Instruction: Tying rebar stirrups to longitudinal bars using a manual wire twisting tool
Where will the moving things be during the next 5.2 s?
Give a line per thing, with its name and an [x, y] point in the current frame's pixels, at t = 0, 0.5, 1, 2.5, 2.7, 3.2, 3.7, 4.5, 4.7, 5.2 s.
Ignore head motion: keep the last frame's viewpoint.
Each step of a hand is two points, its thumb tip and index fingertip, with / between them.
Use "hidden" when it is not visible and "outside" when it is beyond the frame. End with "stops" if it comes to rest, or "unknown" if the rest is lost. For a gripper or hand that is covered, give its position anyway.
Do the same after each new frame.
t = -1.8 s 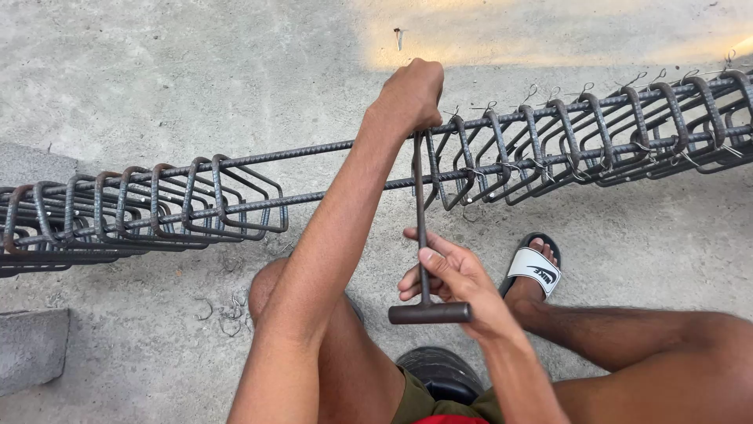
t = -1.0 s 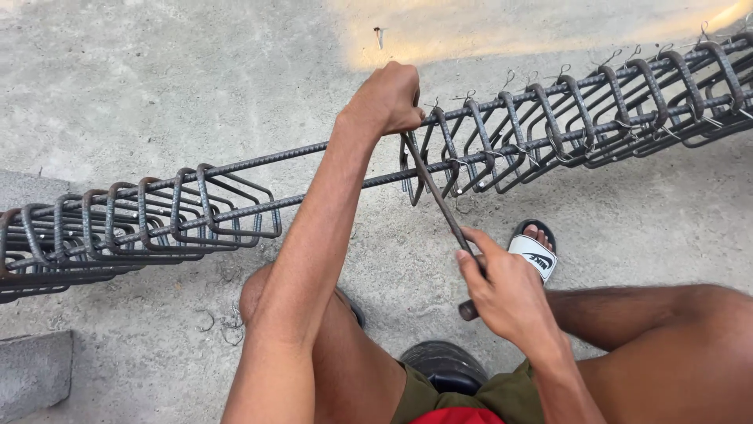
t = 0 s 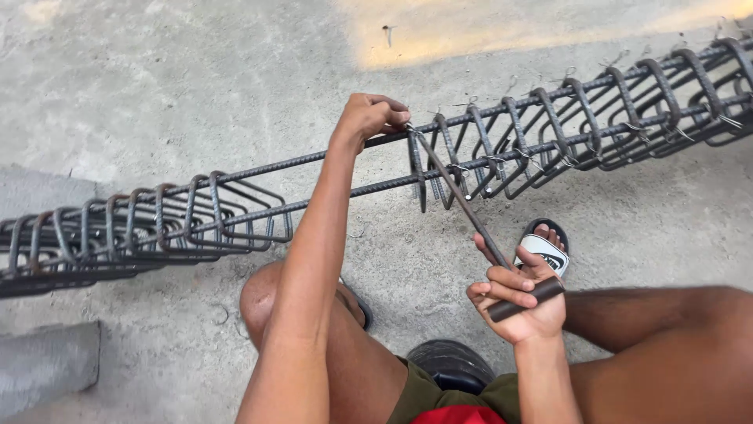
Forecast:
T-handled metal wire twisting hook: [474, 221] [464, 215] [443, 263] [421, 250] [422, 249] [412, 245] [424, 236] [412, 237] stops
rectangular steel stirrup: [418, 171] [418, 171] [394, 187] [411, 182] stops
left hand: [406, 119]/[405, 108] [400, 124]/[408, 117] [419, 151]/[403, 140] [411, 146]/[394, 146] [413, 139]/[397, 141] [405, 135]/[391, 138] [414, 139]/[396, 134] [415, 137]/[394, 134] [416, 135]/[396, 131] [410, 136]/[391, 135]
right hand: [527, 251]/[480, 235] [518, 235]/[470, 233] [482, 287]/[455, 283] [435, 286]/[432, 259] [436, 288]/[433, 260] [425, 277]/[420, 252] [431, 268]/[430, 245] [424, 270]/[421, 248] stops

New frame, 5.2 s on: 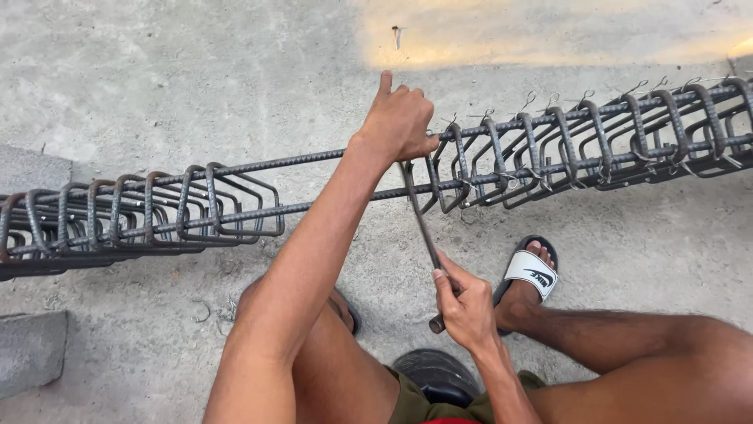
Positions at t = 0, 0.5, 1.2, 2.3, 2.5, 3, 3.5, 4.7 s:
T-handled metal wire twisting hook: [427, 241] [431, 236] [462, 254] [441, 249] [444, 248] [593, 216] [655, 188] [638, 190]
rectangular steel stirrup: [427, 178] [428, 176] [430, 174] [429, 171] [428, 168] [442, 150] stops
left hand: [430, 136]/[410, 134] [429, 131]/[409, 132] [431, 125]/[410, 132] [444, 124]/[412, 132] [446, 124]/[412, 132] [448, 113]/[406, 127] [345, 252]/[342, 253] [346, 242]/[341, 231]
right hand: [436, 277]/[435, 250] [435, 267]/[433, 242] [460, 304]/[463, 275] [448, 299]/[447, 272] [453, 300]/[449, 273] [600, 298]/[601, 252] [671, 269]/[674, 226] [662, 272]/[661, 233]

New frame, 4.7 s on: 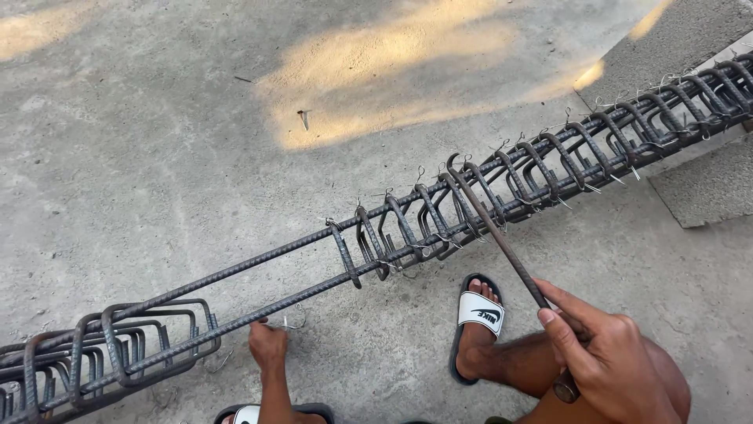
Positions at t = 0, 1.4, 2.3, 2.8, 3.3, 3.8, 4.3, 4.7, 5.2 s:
T-handled metal wire twisting hook: [508, 253] [436, 258] [416, 196] [399, 193] stops
thin tie wire: [292, 323] hidden [325, 238] [377, 264] [389, 247] [378, 228] [382, 246] [384, 253] [381, 244]
left hand: [273, 333]/[266, 321] [330, 317]/[336, 339] [338, 240]/[353, 271] [379, 274]/[373, 319] [381, 253]/[381, 289] [369, 230]/[372, 265] [369, 243]/[364, 278] [375, 261]/[368, 291] [367, 234]/[378, 263]
right hand: [547, 320]/[537, 283] [463, 286]/[451, 259] [437, 240]/[426, 205] [404, 268]/[375, 255] [400, 247]/[395, 245] [385, 236]/[376, 221] [403, 236]/[389, 237] [410, 257]/[402, 260] [405, 247]/[402, 255]

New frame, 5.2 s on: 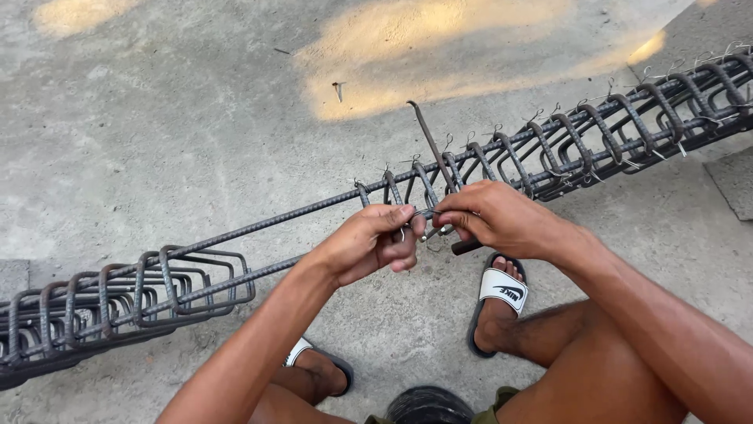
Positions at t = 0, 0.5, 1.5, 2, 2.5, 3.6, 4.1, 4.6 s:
thin tie wire: [421, 213] [433, 255] [419, 237] [422, 225] [421, 238] [412, 230] [418, 235] [430, 236]
left hand: [407, 201]/[416, 231] [420, 260]/[410, 282] [415, 244]/[406, 272] [403, 228]/[401, 259] [393, 247]/[398, 261] [389, 222]/[390, 244] [417, 200]/[387, 244] [417, 234]/[402, 264]
right hand: [445, 218]/[441, 226] [458, 249]/[459, 250] [430, 234]/[445, 233] [445, 228]/[443, 220] [430, 238]/[467, 276] [436, 238]/[437, 235] [438, 240]/[422, 256] [441, 236]/[453, 255]

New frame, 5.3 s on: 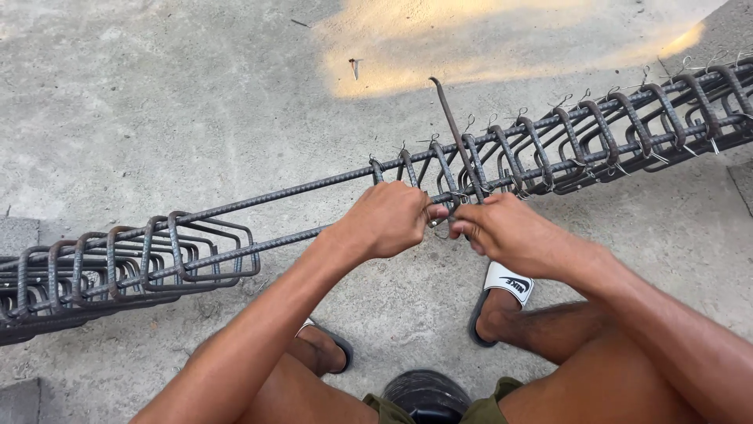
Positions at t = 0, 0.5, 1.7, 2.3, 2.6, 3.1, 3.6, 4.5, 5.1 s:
thin tie wire: [448, 217] [448, 230] [444, 245] [434, 240] [427, 233] [412, 225] [409, 222] [401, 207] [415, 203]
rectangular steel stirrup: [378, 174] [378, 174] [378, 198] [377, 200] [369, 192] stops
left hand: [444, 207]/[414, 233] [451, 210]/[397, 250] [402, 239]/[394, 194] [398, 234]/[393, 202] [387, 209]/[379, 183] [387, 209]/[382, 217] [382, 197]/[374, 208] [389, 221]/[378, 209] [411, 220]/[384, 214]
right hand: [457, 224]/[471, 243] [449, 253]/[454, 263] [471, 268]/[464, 274] [449, 255]/[444, 264] [441, 246]/[434, 251] [422, 235]/[419, 245] [423, 232]/[428, 250] [408, 212]/[412, 234] [423, 187]/[428, 212]

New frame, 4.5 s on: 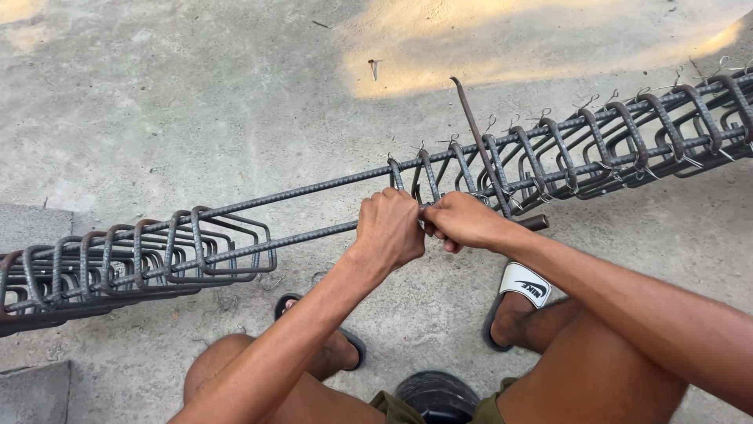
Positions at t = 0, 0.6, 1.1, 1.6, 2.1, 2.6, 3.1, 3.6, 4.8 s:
T-handled metal wire twisting hook: [484, 153] [484, 153] [484, 153] [490, 162] [491, 162] [607, 140] [563, 201] [519, 323] [506, 331]
thin tie wire: [421, 210] [436, 207] [431, 209] [440, 209] [436, 209] [435, 210] [436, 211] [427, 222] [424, 222]
left hand: [409, 223]/[398, 211] [431, 224]/[404, 217] [426, 212]/[407, 213] [430, 209]/[405, 207] [430, 218]/[402, 213] [424, 218]/[402, 221] [424, 209]/[403, 212] [414, 209]/[409, 214] [433, 210]/[411, 202]
right hand: [429, 215]/[432, 238] [446, 191]/[449, 216] [502, 200]/[510, 180] [500, 217]/[512, 184] [498, 210]/[502, 158] [612, 192]/[630, 158] [606, 231]/[611, 208] [575, 312]/[582, 292] [535, 326]/[523, 294]

